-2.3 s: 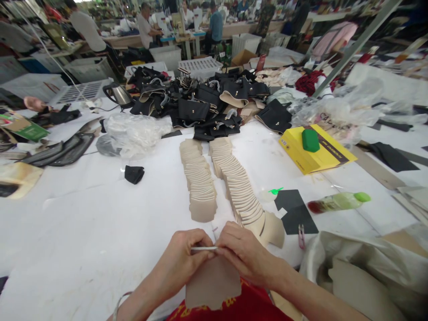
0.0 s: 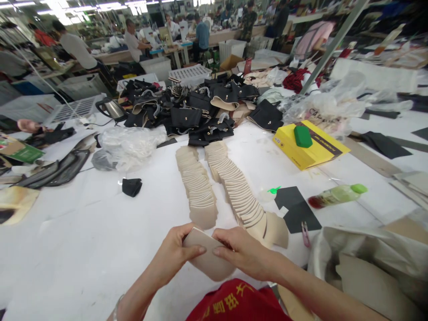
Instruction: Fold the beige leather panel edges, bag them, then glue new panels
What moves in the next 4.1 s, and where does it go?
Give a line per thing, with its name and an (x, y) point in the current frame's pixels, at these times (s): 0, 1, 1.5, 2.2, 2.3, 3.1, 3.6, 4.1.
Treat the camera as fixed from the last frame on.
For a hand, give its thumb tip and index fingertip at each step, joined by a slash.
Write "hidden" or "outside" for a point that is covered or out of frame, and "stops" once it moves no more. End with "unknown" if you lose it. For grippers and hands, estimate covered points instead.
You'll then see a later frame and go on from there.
beige leather panel: (209, 255) (210, 257) (209, 253) (211, 259) (210, 251) (220, 248) (221, 255) (224, 254)
left hand: (206, 248)/(202, 242) (208, 245)/(205, 249) (209, 242)/(207, 247) (204, 241)/(203, 249) (202, 237)/(199, 245) (213, 243)/(212, 241) (224, 247)/(219, 253) (222, 243)/(216, 250)
right hand: (218, 253)/(217, 255) (213, 256)/(218, 258) (212, 245)/(223, 259) (220, 247)/(225, 262) (230, 248)/(234, 262) (231, 247)/(229, 255) (229, 253)/(228, 262) (233, 260)/(232, 257)

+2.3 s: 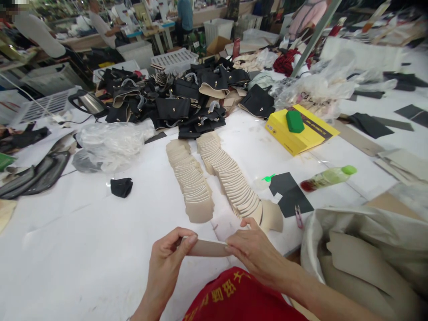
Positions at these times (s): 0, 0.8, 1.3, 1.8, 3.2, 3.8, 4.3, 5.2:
beige leather panel: (207, 249) (218, 244) (219, 251) (222, 250) (221, 265) (219, 256) (212, 271) (207, 318)
left hand: (197, 236)/(196, 244) (210, 241)/(209, 238) (222, 243)/(217, 249) (219, 240)/(214, 247) (224, 258)/(221, 261) (222, 251)/(217, 253) (221, 250)/(219, 261) (208, 292)/(219, 291)
right hand: (228, 244)/(233, 257) (229, 243)/(227, 250) (227, 248)/(227, 257) (232, 254)/(231, 252) (226, 253)/(229, 259) (225, 253)/(223, 247) (224, 254)/(227, 251) (221, 289)/(224, 300)

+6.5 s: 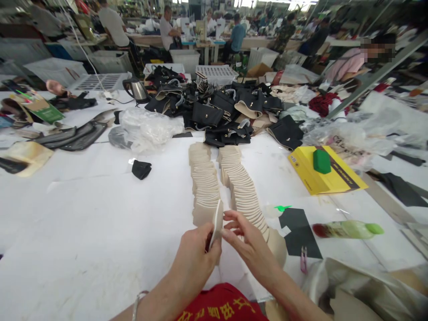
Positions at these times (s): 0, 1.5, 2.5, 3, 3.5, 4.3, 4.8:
beige leather panel: (217, 226) (228, 307) (234, 305) (235, 304) (234, 300) (229, 277) (226, 277)
left hand: (221, 239)/(220, 246) (224, 267)/(219, 276) (223, 262)/(221, 274) (224, 258)/(222, 271) (215, 268)/(227, 271) (219, 269)/(229, 275) (218, 259)/(227, 257)
right hand: (221, 227)/(223, 214) (223, 266)/(218, 262) (224, 260)/(230, 273) (230, 261)/(230, 272) (241, 264)/(231, 270) (233, 268)/(228, 265) (230, 260)/(230, 269)

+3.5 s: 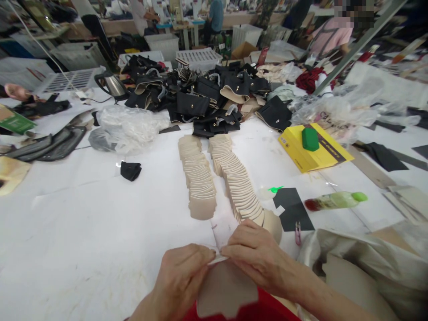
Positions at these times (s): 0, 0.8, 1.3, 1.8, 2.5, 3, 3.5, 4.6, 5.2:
beige leather panel: (225, 287) (220, 265) (217, 266) (217, 242) (215, 236) (335, 281) (339, 277) hidden hidden
left hand: (206, 260)/(218, 260) (210, 260)/(221, 263) (211, 249)/(219, 246) (204, 249)/(218, 245) (217, 259)/(234, 255) (200, 211)/(192, 199) (201, 205)/(205, 194) (200, 205)/(204, 194) (200, 201)/(205, 190)
right hand: (231, 252)/(222, 258) (224, 256)/(220, 254) (221, 249)/(222, 257) (226, 235)/(219, 236) (227, 230)/(221, 227) (372, 287)/(361, 294) (342, 260)/(339, 257) (216, 191)/(208, 190) (216, 187)/(206, 183)

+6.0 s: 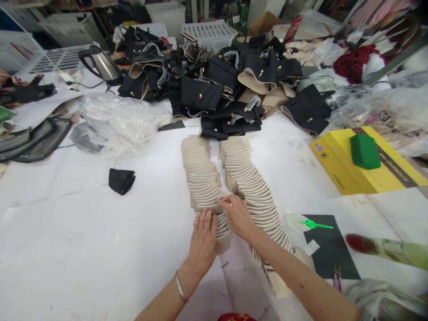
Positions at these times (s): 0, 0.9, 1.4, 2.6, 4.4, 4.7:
stack of beige leather panels: (216, 227) (219, 243) (200, 238) (184, 249) (195, 271) (193, 267)
left hand: (209, 239)/(217, 216) (205, 256)/(213, 239) (196, 253)/(189, 230) (177, 262)/(175, 241) (187, 301)/(186, 259) (187, 295)/(185, 258)
right hand: (231, 211)/(216, 201) (242, 233)/(235, 223) (219, 262)/(218, 227) (193, 271)/(197, 229) (203, 300)/(209, 254) (200, 294)/(205, 251)

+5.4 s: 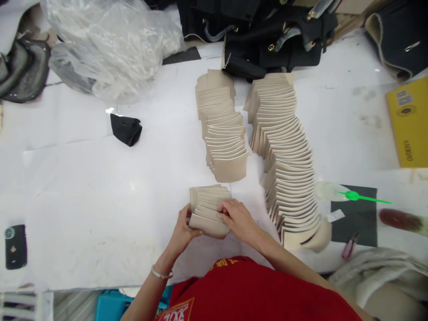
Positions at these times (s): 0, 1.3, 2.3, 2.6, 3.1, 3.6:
stack of beige leather panels: (209, 210) (208, 223) stops
beige leather panel: hidden (222, 252) outside outside outside outside
right hand: (221, 213)/(219, 215) (226, 264)/(224, 265) outside outside outside outside

